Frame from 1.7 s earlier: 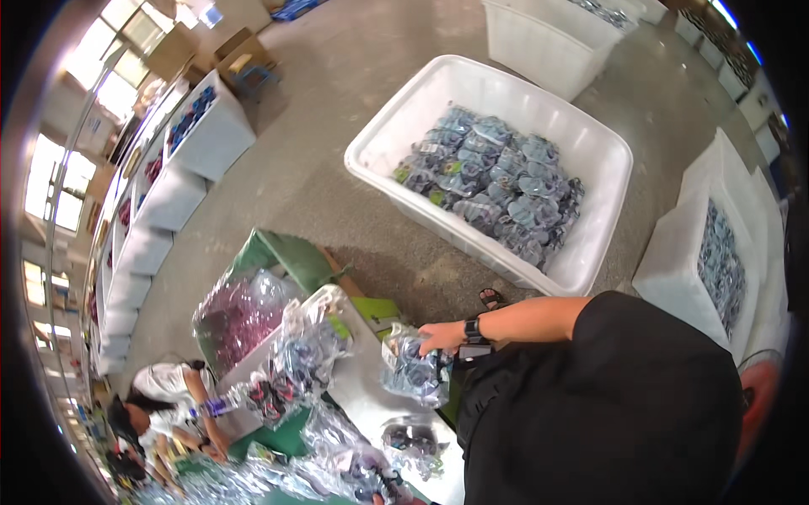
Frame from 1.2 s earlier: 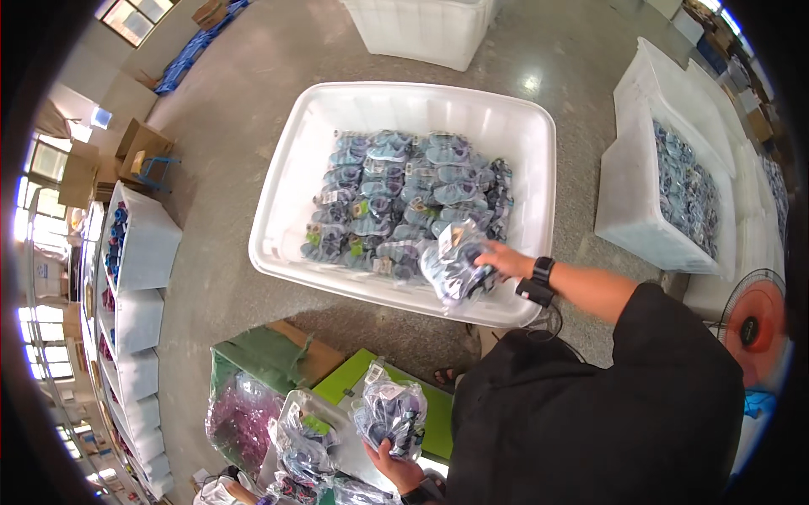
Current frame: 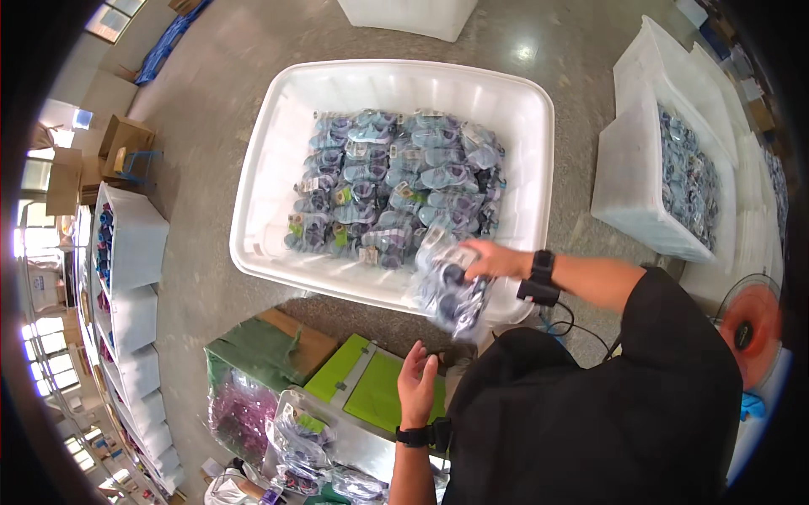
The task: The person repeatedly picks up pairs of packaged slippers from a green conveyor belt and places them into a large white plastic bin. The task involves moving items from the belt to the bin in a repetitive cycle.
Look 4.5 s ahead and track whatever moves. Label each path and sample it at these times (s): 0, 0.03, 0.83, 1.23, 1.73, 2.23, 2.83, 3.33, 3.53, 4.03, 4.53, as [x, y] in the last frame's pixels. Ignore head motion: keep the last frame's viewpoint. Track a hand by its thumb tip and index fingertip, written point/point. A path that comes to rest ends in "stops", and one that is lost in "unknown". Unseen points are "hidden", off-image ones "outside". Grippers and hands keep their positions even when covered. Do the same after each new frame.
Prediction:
bagged pair of light blue slippers: [354, 486] [354, 486] [354, 486] [354, 486] [357, 473] [374, 469] [378, 461] [388, 400] [418, 341] [492, 215] [489, 177]
bagged pair of light blue slippers: [400, 501] [400, 501] [400, 501] [400, 501] [400, 499] outside [441, 502] [409, 502] [402, 486] [407, 433] [407, 409]
left hand: [430, 359]/[413, 342] [428, 364]/[412, 348] [444, 483]/[440, 482] [433, 495]/[435, 500] [411, 492]/[409, 498] [464, 501]/outside outside/[451, 501] outside/[412, 504] [402, 499]/[393, 492] [397, 461]/[376, 446] [399, 440]/[373, 426]
right hand: [465, 284]/[451, 255] [472, 273]/[458, 243] [406, 317]/[401, 309] [373, 457]/[361, 447] [352, 469]/[344, 451] [373, 462]/[362, 472] [363, 479]/[370, 463] [381, 417]/[380, 405] [422, 355]/[420, 350] [512, 223]/[506, 227] [489, 260]/[490, 257]

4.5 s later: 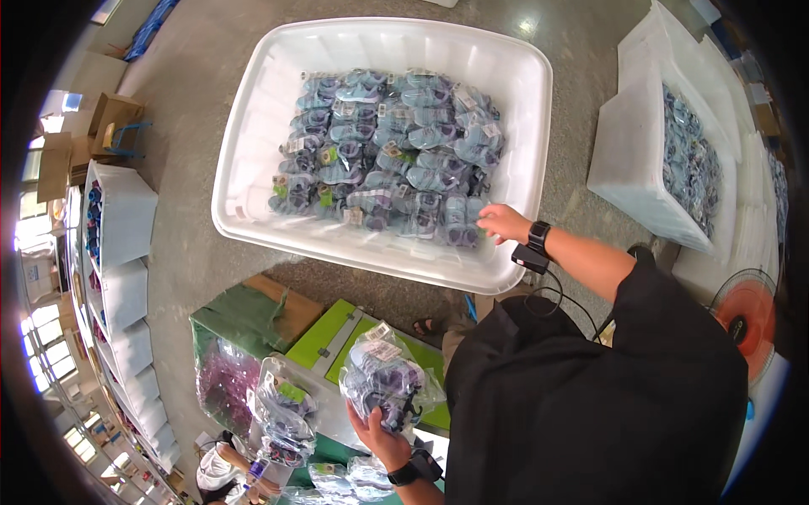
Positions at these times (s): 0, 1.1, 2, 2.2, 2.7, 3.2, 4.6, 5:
bagged pair of light blue slippers: [386, 379] [477, 172] [474, 174] [474, 174] [474, 174] hidden hidden hidden
bagged pair of light blue slippers: hidden hidden hidden hidden hidden hidden outside [361, 481]
bagged pair of light blue slippers: hidden hidden hidden hidden hidden hidden outside [404, 496]
left hand: [376, 412]/[351, 396] [397, 394]/[390, 388] [407, 415]/[403, 407] [403, 412]/[400, 404] [414, 413]/[411, 409] [429, 422]/[426, 418] [428, 480]/[421, 487] [435, 480]/[430, 475]
right hand: [478, 223]/[480, 220] [479, 192]/[481, 181] [475, 139]/[471, 132] [468, 142]/[464, 135] [466, 119]/[458, 106] [464, 140]/[459, 125] [363, 464]/[355, 473] [372, 458]/[351, 444]

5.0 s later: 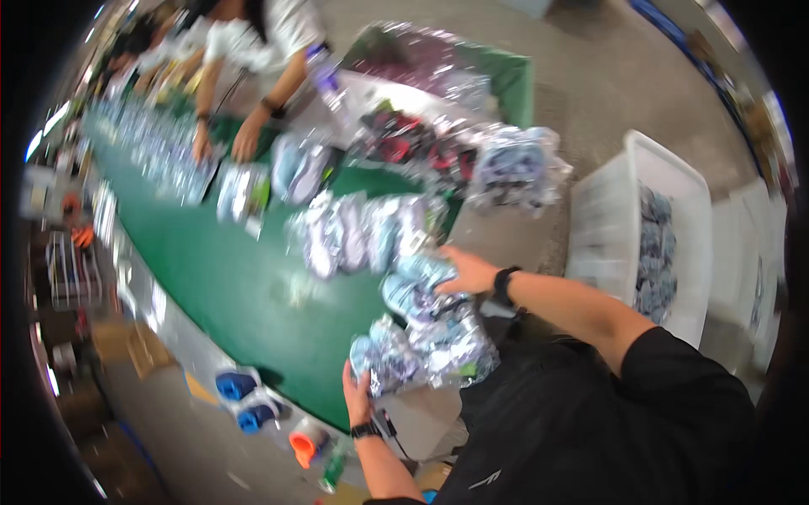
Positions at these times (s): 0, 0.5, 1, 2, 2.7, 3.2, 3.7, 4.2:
bagged pair of light blue slippers: [420, 285] [516, 257] [640, 282] hidden hidden hidden hidden hidden
bagged pair of light blue slippers: [383, 356] [354, 322] [464, 289] [549, 283] [559, 296] [637, 196] hidden hidden
bagged pair of light blue slippers: [404, 227] [404, 227] [404, 227] [404, 227] [404, 227] [404, 227] [404, 227] [433, 241]
bagged pair of light blue slippers: [332, 235] [332, 235] [332, 235] [332, 235] [332, 235] [332, 235] [332, 235] [370, 270]
left hand: [364, 378]/[350, 364] [380, 355]/[364, 328] [496, 325]/[507, 294] [624, 276]/[600, 249] [623, 266]/[612, 265] [534, 326]/[520, 323] [429, 343]/[418, 339] [359, 283]/[338, 287]
right hand: [439, 291]/[437, 254] [535, 263]/[528, 239] [650, 292]/[642, 296] [647, 230]/[631, 229] [643, 260]/[626, 253] [675, 224]/[670, 226] [581, 212]/[572, 213] [444, 231]/[452, 222]

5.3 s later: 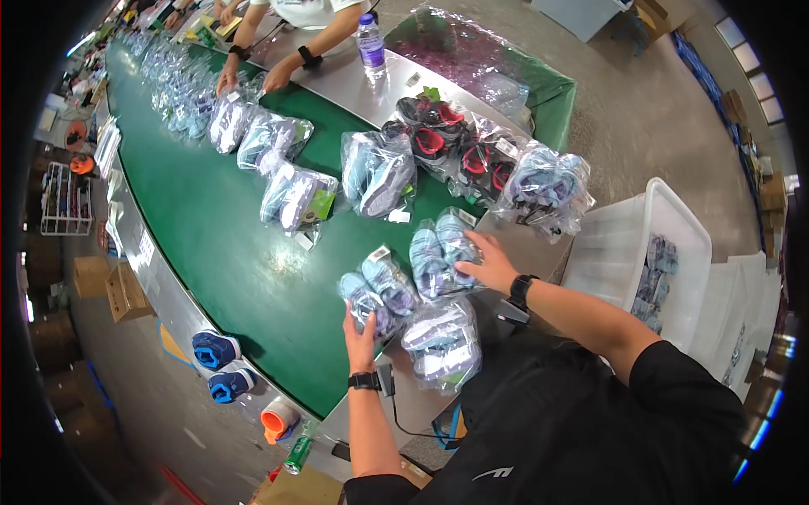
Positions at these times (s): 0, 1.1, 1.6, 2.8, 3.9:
bagged pair of light blue slippers: [445, 255] [643, 301] [682, 258] hidden hidden
bagged pair of light blue slippers: [378, 293] [553, 311] [631, 291] [671, 258] hidden
left hand: [371, 315]/[352, 302] [499, 304]/[483, 281] [582, 309]/[572, 285] [573, 299]/[560, 286] [427, 356]/[404, 358]
right hand: [461, 268]/[473, 231] [647, 306]/[642, 302] [666, 255]/[655, 259] [674, 278]/[668, 276] [486, 244]/[484, 234]

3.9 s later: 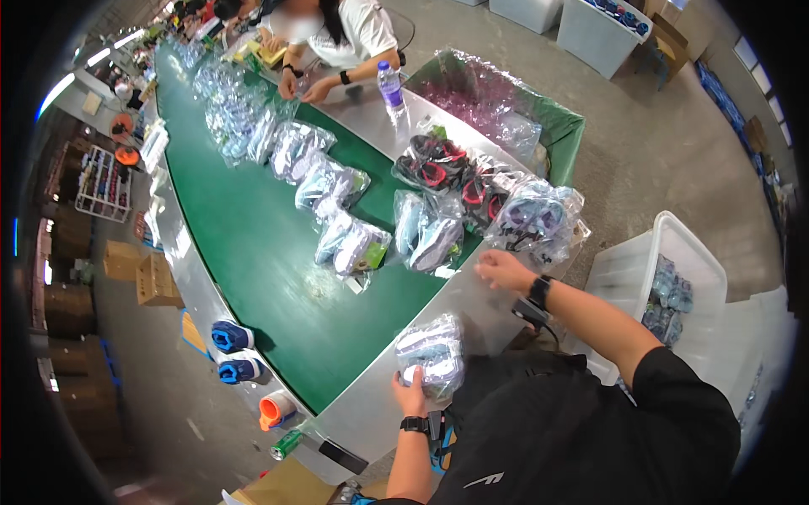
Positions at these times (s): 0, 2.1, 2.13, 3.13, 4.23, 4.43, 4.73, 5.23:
bagged pair of light blue slippers: [427, 230] [457, 296] [456, 298] [452, 336] [592, 324] [632, 341] [674, 356] hidden
bagged pair of light blue slippers: [429, 357] [444, 362] [443, 364] [421, 355] [471, 344] [512, 323] [566, 312] [595, 311]
left hand: [419, 367]/[400, 369] [436, 361]/[427, 329] [434, 363]/[426, 332] [436, 368]/[392, 360] [450, 351]/[438, 325] [494, 326]/[485, 302] [558, 308]/[549, 285] [586, 314]/[585, 289]
right hand: [479, 268]/[482, 261] [479, 302]/[487, 282] [478, 304]/[486, 285] [471, 342]/[465, 323] [601, 328]/[595, 336] [634, 350]/[623, 354] [669, 369]/[663, 369] [666, 313]/[654, 311]

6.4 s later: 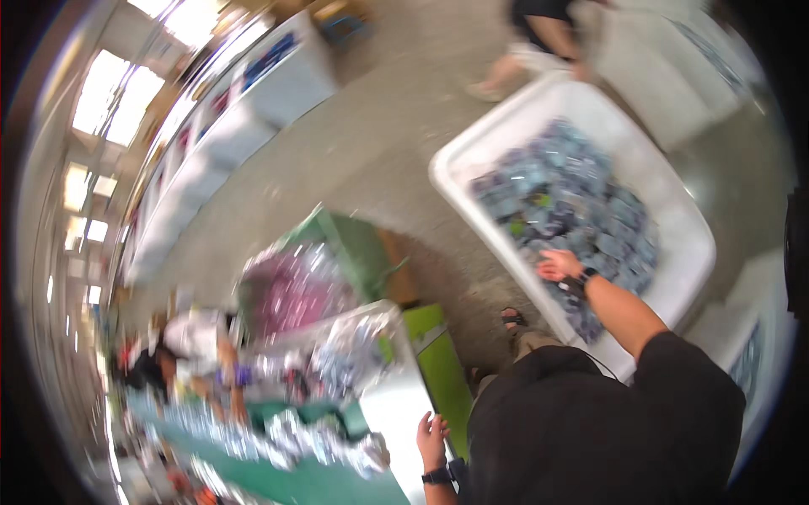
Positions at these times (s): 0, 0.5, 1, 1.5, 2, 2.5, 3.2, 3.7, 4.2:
bagged pair of light blue slippers: [367, 454] [367, 454] [372, 436] [398, 483] [429, 479] [424, 483] [410, 470] [414, 456] [421, 420]
bagged pair of light blue slippers: [309, 441] [309, 441] [309, 441] [309, 441] [325, 448] [325, 479] [360, 462] [392, 429] [535, 318]
left hand: [436, 417]/[431, 412] [407, 456]/[402, 455] [374, 445]/[362, 444] [417, 492]/[402, 498] [442, 488]/[431, 494] [437, 495]/[425, 501] [406, 481]/[403, 477] [398, 470]/[408, 460] [396, 432]/[412, 424]
right hand: [544, 251]/[543, 257] [496, 294]/[498, 294] [396, 401]/[397, 394] [351, 407]/[353, 396] [345, 425]/[341, 401] [366, 442]/[352, 446] [384, 436]/[383, 416] [418, 399]/[429, 395] [555, 295]/[545, 301]

